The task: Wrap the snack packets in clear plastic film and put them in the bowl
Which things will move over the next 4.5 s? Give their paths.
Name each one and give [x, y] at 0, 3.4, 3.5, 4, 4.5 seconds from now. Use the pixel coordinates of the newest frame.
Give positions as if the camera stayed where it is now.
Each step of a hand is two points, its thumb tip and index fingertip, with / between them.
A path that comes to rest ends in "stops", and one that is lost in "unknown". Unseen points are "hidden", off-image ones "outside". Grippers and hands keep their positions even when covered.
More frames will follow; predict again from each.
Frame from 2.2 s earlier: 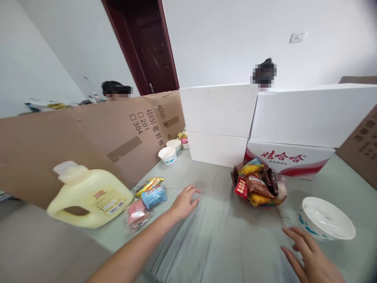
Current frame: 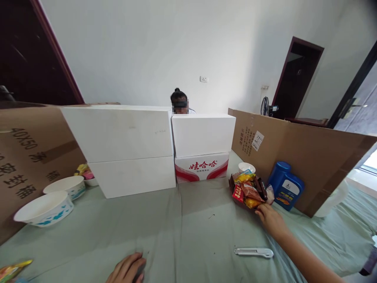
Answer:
brown basket of snacks: [249, 192] [233, 167] stops
white paper bowl with blue pattern: [66, 188] outside outside outside outside
white square dish: [91, 181] [9, 199] [4, 208] [99, 279] outside
pile of wrapped snack packets: [85, 171] [6, 179] [3, 183] [103, 243] [102, 262]
right hand: [257, 210]/[257, 212] [202, 250]/[198, 240] [201, 250]/[198, 239] [201, 249]/[197, 240] [192, 251]/[191, 243]

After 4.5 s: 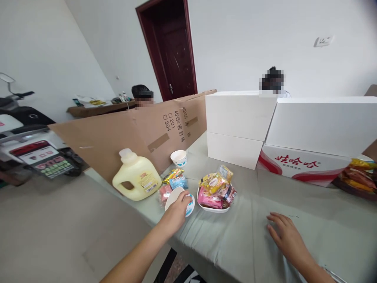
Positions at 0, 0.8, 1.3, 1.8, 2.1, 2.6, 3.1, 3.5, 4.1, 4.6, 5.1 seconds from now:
white square dish: [214, 203] [213, 206] [209, 204] [218, 173] [218, 164] [233, 164] [227, 162] [259, 177] [277, 190] stops
pile of wrapped snack packets: [216, 189] [220, 193] [214, 191] [209, 174] [211, 178] [224, 179] [208, 175] [205, 174] stops
white utility knife: [335, 275] [335, 275] [335, 275] [335, 275] [335, 275] [335, 275] [335, 275] [335, 275] [335, 275] [345, 281] [276, 243]
yellow snack packet: hidden hidden hidden hidden hidden hidden hidden hidden hidden [245, 174] [263, 238]
clear plastic film: hidden hidden hidden hidden hidden hidden hidden hidden hidden [245, 174] [263, 238]
left hand: [182, 207]/[193, 202] [220, 206]/[233, 177] [215, 202]/[224, 171] [208, 184]/[210, 154] [210, 183]/[204, 157] [224, 185]/[216, 162] [236, 187]/[235, 172] [216, 185]/[217, 171] [226, 169]/[225, 164] [244, 182]/[249, 176] [241, 225]/[253, 225]
right hand: [269, 225]/[267, 219] [224, 205]/[225, 207] [221, 199]/[222, 200] [216, 185]/[222, 168] [219, 179]/[219, 163] [242, 174]/[237, 161] [236, 173]/[234, 160] [272, 185]/[276, 179] [316, 248]/[310, 242] outside/[338, 277] [298, 261]/[277, 244]

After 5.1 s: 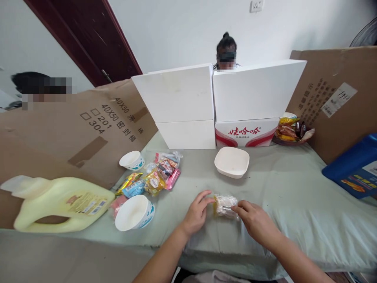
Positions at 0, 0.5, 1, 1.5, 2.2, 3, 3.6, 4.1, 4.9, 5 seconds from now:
white paper bowl with blue pattern: [134, 213] [144, 197] [266, 165] stops
white utility knife: [230, 208] [266, 212] [286, 225] [286, 225] [275, 218] [280, 220] stops
yellow snack packet: [225, 207] [227, 209] [227, 209] [224, 206] [226, 206] [230, 214] [227, 208] [226, 194] [232, 158] [232, 158]
clear plastic film: [225, 207] [227, 209] [227, 209] [225, 207] [226, 208] [225, 214] [223, 224] [229, 213] [222, 208] [223, 208]
left hand: [202, 205]/[213, 201] [159, 203]/[157, 201] [266, 177]/[271, 174] [216, 207]/[216, 202] [182, 209]/[188, 208] [212, 222]/[223, 219] [228, 210]/[228, 200] [222, 202]/[226, 191] [220, 162]/[221, 160] [210, 162]/[212, 161]
right hand: [247, 214]/[233, 208] [266, 215]/[262, 209] [261, 214]/[256, 209] [248, 215]/[245, 210] [275, 216]/[273, 213] [239, 238]/[240, 243] [248, 235]/[244, 240] [242, 228]/[243, 232] [240, 235]/[243, 229] [240, 236]/[243, 223]

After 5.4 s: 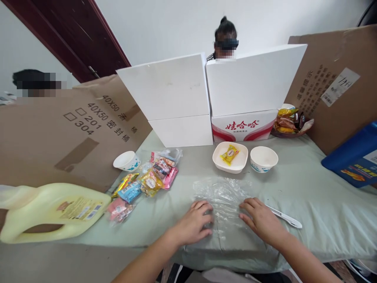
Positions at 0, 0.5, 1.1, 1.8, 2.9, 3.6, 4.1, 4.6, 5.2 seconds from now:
clear plastic film: [224, 209] [226, 220] [222, 211] [218, 209] [216, 203] [220, 203] [220, 203] stops
left hand: [210, 233]/[213, 224] [195, 245]/[198, 244] [197, 199]/[197, 195] [203, 195]/[207, 191] [193, 221]/[194, 207] [187, 209]/[184, 210] [182, 219]/[187, 211] [183, 212]/[188, 214] [187, 197]/[190, 192]
right hand: [242, 215]/[240, 209] [260, 253]/[250, 245] [248, 204]/[247, 202] [242, 201]/[242, 197] [241, 231]/[235, 206] [248, 231]/[243, 218] [248, 231]/[242, 218] [255, 227]/[250, 225] [244, 198]/[244, 194]

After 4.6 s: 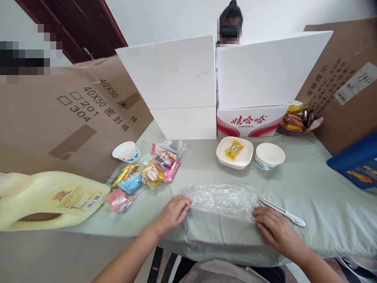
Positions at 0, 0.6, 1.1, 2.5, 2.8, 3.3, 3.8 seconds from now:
left hand: [186, 206]/[190, 208] [190, 191]/[193, 187] [217, 213]/[213, 191] [218, 209]/[221, 203] [221, 200]/[221, 201] [220, 200]/[226, 194] [223, 208]/[228, 201]
right hand: [260, 224]/[254, 221] [249, 195]/[248, 190] [229, 222]/[230, 195] [220, 191]/[214, 185] [223, 185]/[217, 181] [239, 243]/[232, 225] [233, 223]/[228, 225]

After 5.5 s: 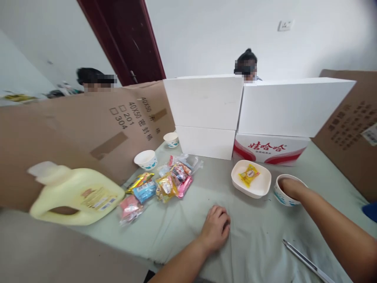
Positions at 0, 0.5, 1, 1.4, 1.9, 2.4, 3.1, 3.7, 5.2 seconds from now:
white utility knife: [309, 263] [309, 263] [315, 267] [307, 256] [305, 251] [304, 247] [326, 258] stops
blue snack packet: hidden hidden hidden [232, 207] [228, 208] [245, 226] [236, 219] [241, 228] [262, 183]
clear plastic film: hidden hidden hidden [231, 207] [226, 208] [244, 225] [242, 220] [240, 215] [230, 242]
left hand: [226, 226]/[231, 223] [194, 172]/[186, 158] [199, 163]/[196, 160] [233, 217]/[235, 215] [226, 208]/[222, 199] [247, 243]/[240, 210] [210, 202]/[209, 202] [233, 225]/[239, 223] [261, 180]/[258, 168]

